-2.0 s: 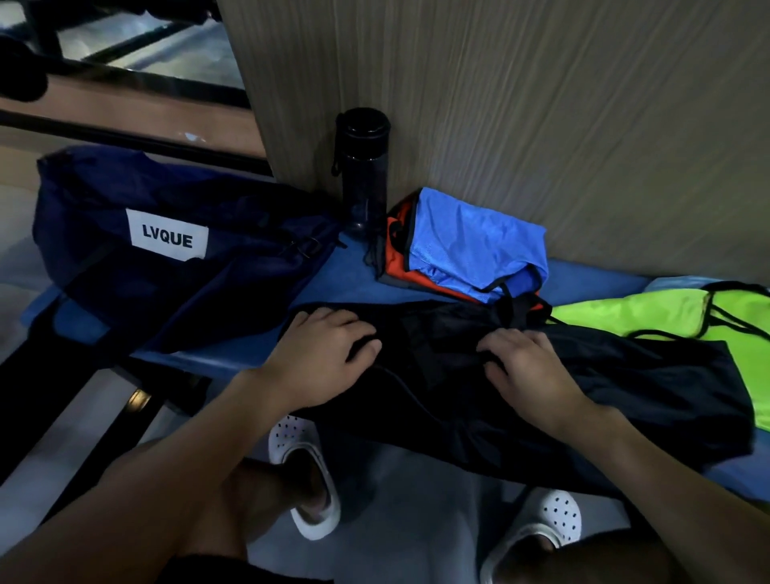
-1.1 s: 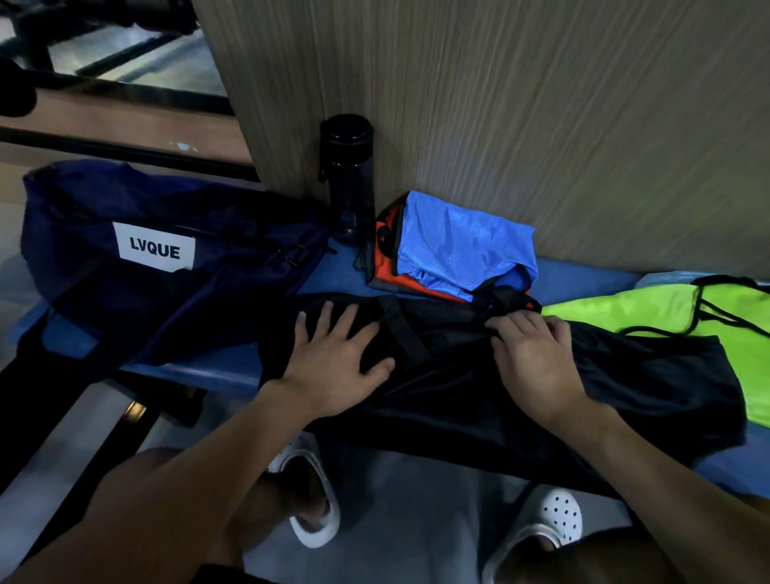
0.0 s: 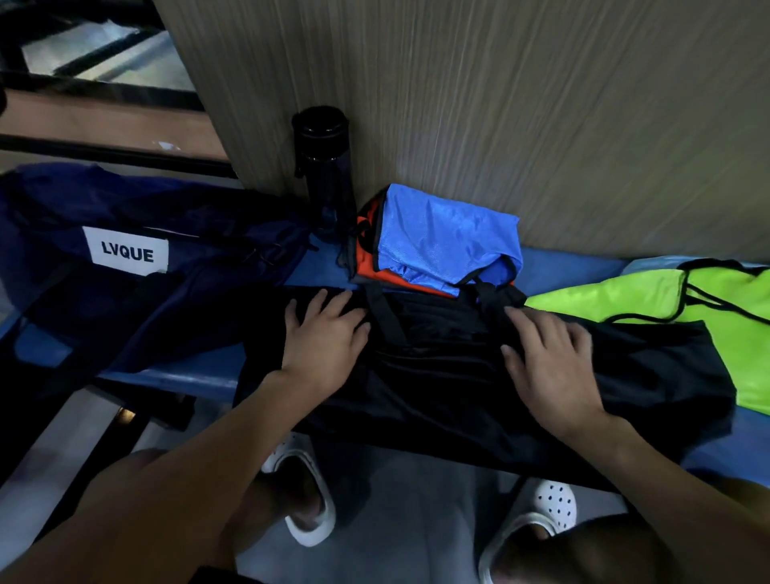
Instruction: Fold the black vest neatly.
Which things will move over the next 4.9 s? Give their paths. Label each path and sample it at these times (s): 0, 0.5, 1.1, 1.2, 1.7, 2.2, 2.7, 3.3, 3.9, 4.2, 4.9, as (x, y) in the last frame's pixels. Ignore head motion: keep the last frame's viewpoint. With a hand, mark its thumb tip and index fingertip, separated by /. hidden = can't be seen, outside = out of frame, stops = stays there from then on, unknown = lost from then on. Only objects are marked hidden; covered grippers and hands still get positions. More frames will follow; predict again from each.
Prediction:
black vest: (469, 379) (472, 379) (473, 382) (472, 382) (473, 379) (463, 371) (470, 372) (478, 373) (532, 392) (548, 394) (551, 394)
left hand: (366, 325)/(364, 312) (383, 357)/(380, 335) (376, 313)/(378, 304) (375, 323)/(376, 300) (404, 353)/(403, 349) (410, 368)/(419, 315) (428, 354)/(420, 324) (539, 351)/(538, 331) (677, 323)/(663, 320) (701, 331)/(698, 306) (698, 323)/(709, 317)
right hand: (508, 346)/(512, 312) (510, 361)/(509, 342) (507, 345)/(501, 336) (514, 326)/(505, 325) (507, 313)/(513, 316) (489, 371)/(494, 334) (512, 371)/(506, 329) (624, 349)/(627, 326) (687, 371)/(701, 373) (701, 369)/(707, 378) (712, 383)/(743, 398)

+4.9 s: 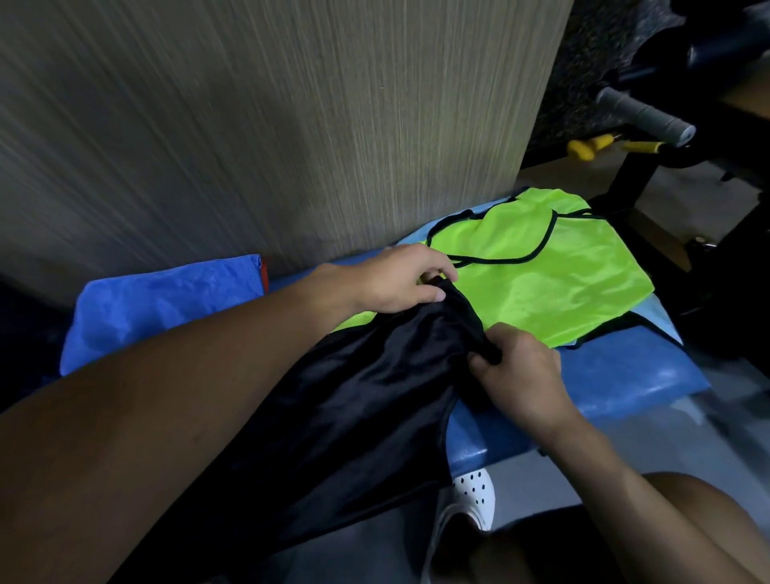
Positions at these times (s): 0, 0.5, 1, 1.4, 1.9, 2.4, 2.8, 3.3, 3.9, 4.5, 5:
black vest: (325, 440) (188, 489) (189, 505) (220, 494) (243, 475) (305, 415) (330, 421) (317, 430) (314, 409) (313, 411) (297, 446)
left hand: (440, 294)/(451, 282) (306, 337)/(335, 338) (265, 395)/(287, 370) (331, 369)/(335, 322) (343, 350)/(336, 330) (395, 283)/(406, 235) (401, 310)/(411, 275) (332, 327)/(340, 317) (100, 579)/outside (132, 571)/(107, 556) (165, 555)/(139, 563)
right hand: (469, 349)/(488, 356) (356, 428)/(363, 410) (323, 434)/(342, 427) (354, 400)/(383, 387) (369, 388)/(377, 375) (439, 326)/(449, 276) (418, 350)/(425, 320) (381, 362)/(386, 334) (129, 479)/(108, 441) (146, 460)/(151, 451) (174, 475)/(172, 465)

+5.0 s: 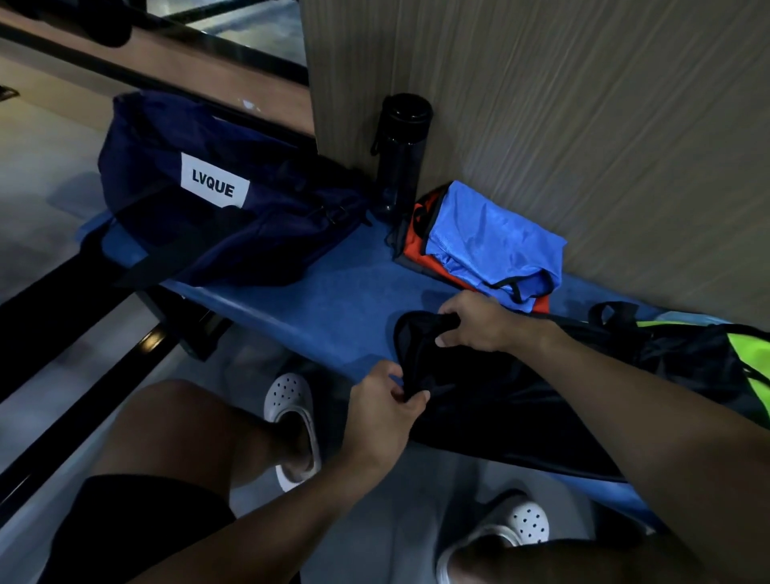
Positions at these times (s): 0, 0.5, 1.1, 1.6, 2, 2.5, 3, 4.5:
black vest: (565, 397) (515, 383) (548, 382) (593, 414) (582, 409) (592, 406) (590, 406) (653, 392)
left hand: (424, 388)/(407, 378) (386, 336)/(364, 327) (426, 347)/(417, 348) (531, 427)/(542, 411) (526, 397)/(527, 366) (532, 403)/(536, 349) (543, 400)/(566, 347) (731, 329)/(737, 323)
right hand: (434, 342)/(442, 336) (421, 294)/(425, 287) (468, 291)/(460, 279) (566, 360)/(551, 332) (582, 347)/(582, 323) (538, 367)/(572, 349) (564, 396)/(611, 357) outside

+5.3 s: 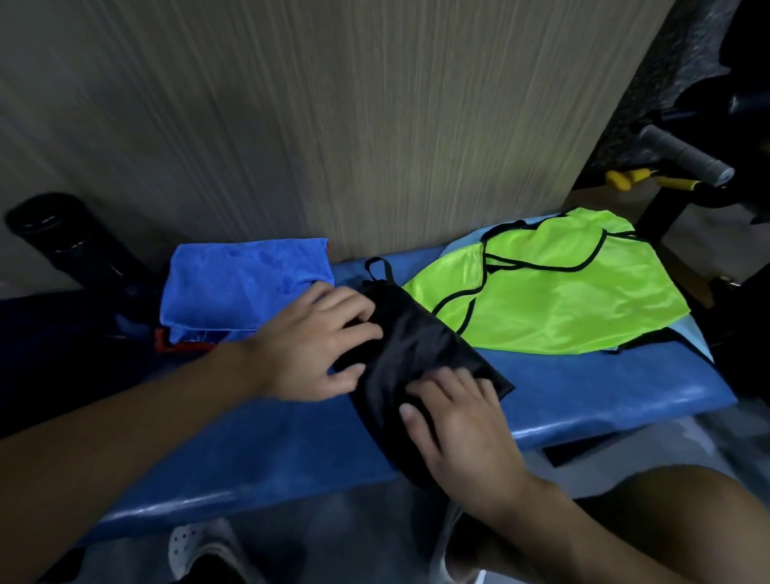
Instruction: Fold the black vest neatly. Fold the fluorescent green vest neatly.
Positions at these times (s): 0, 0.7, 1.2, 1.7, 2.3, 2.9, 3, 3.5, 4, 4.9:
black vest: (409, 367) (426, 377) (427, 372) (417, 391) (404, 397) (199, 281) (187, 268) (198, 276) (195, 295) (195, 295)
fluorescent green vest: (559, 289) (559, 289) (559, 289) (559, 289) (559, 289) (559, 289) (559, 289) (559, 289) (559, 289) (513, 252)
left hand: (360, 364)/(373, 332) (409, 369)/(407, 331) (411, 366)/(414, 322) (407, 366)/(398, 318) (385, 377)/(380, 304) (223, 266)/(188, 179) (205, 252)/(180, 175) (228, 297)/(229, 254) (311, 259)/(311, 250) (390, 218)/(382, 236)
right hand: (403, 406)/(411, 399) (452, 369)/(452, 358) (436, 401)/(449, 364) (457, 386)/(474, 363) (464, 366)/(484, 339) (304, 261)/(320, 218) (286, 247)/(297, 208) (258, 298)/(262, 266) (369, 286)/(379, 270) (554, 234)/(552, 247)

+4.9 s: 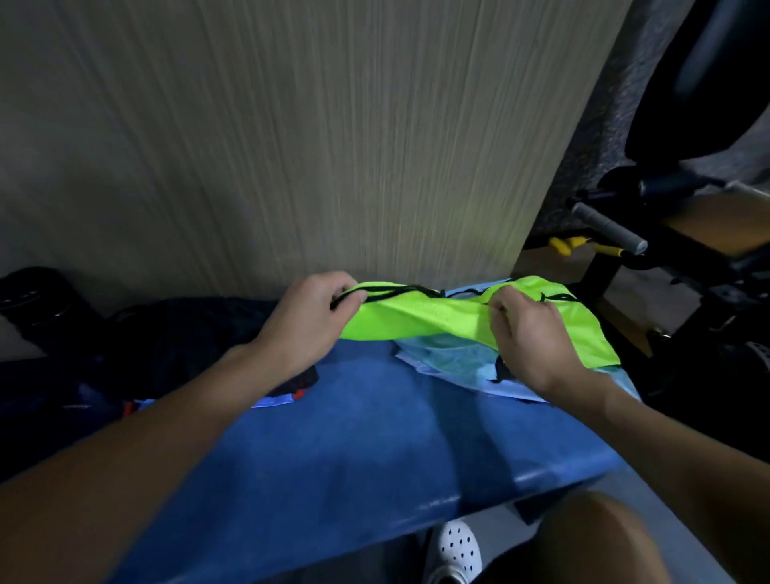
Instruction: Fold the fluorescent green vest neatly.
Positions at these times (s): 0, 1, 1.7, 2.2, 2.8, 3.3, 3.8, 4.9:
fluorescent green vest: (469, 319) (380, 363) (382, 406) (375, 389) (371, 414) (376, 442) (389, 422) (409, 390)
left hand: (362, 293)/(355, 309) (286, 382)/(282, 363) (301, 227)/(298, 233) (219, 310)/(227, 302) (289, 382)/(293, 337) (298, 227)/(301, 234) (330, 385)/(340, 364) (308, 312)/(306, 302)
right hand: (500, 306)/(499, 317) (378, 156)/(372, 169) (349, 231)/(362, 254) (450, 239)/(452, 251) (411, 221)/(401, 240) (322, 292)/(318, 228) (386, 165)/(380, 193) (472, 217)/(450, 173)

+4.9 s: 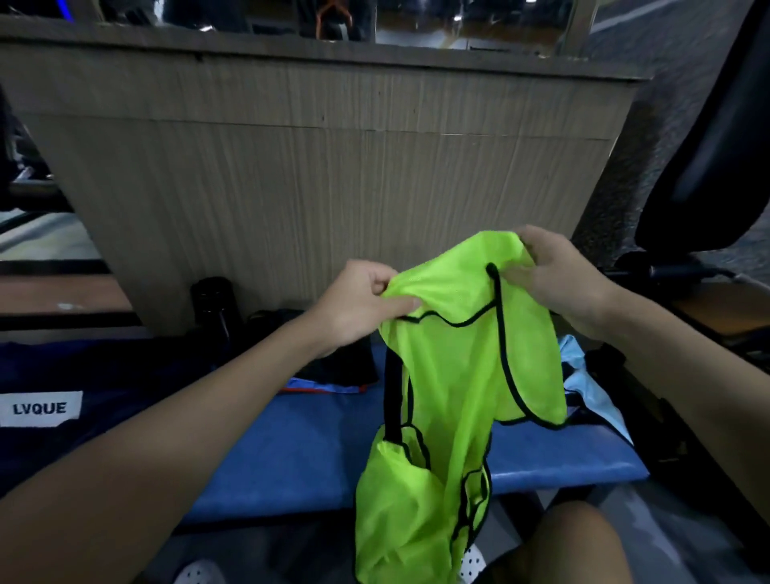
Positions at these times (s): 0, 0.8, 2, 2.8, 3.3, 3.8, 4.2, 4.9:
fluorescent green vest: (445, 391) (427, 410) (403, 419) (396, 415) (415, 410) (432, 407) (442, 406) (485, 427)
left hand: (414, 308)/(412, 304) (414, 364)/(421, 354) (424, 309)/(428, 293) (412, 229)/(393, 252) (425, 272)/(430, 253) (443, 265)/(438, 225) (456, 327)/(441, 316) (477, 336)/(499, 316)
right hand: (497, 272)/(487, 251) (466, 251)/(464, 252) (451, 243)/(437, 260) (406, 298)/(417, 307) (473, 225)/(479, 227) (472, 241)/(484, 252) (493, 224)/(482, 229) (613, 229)/(600, 239)

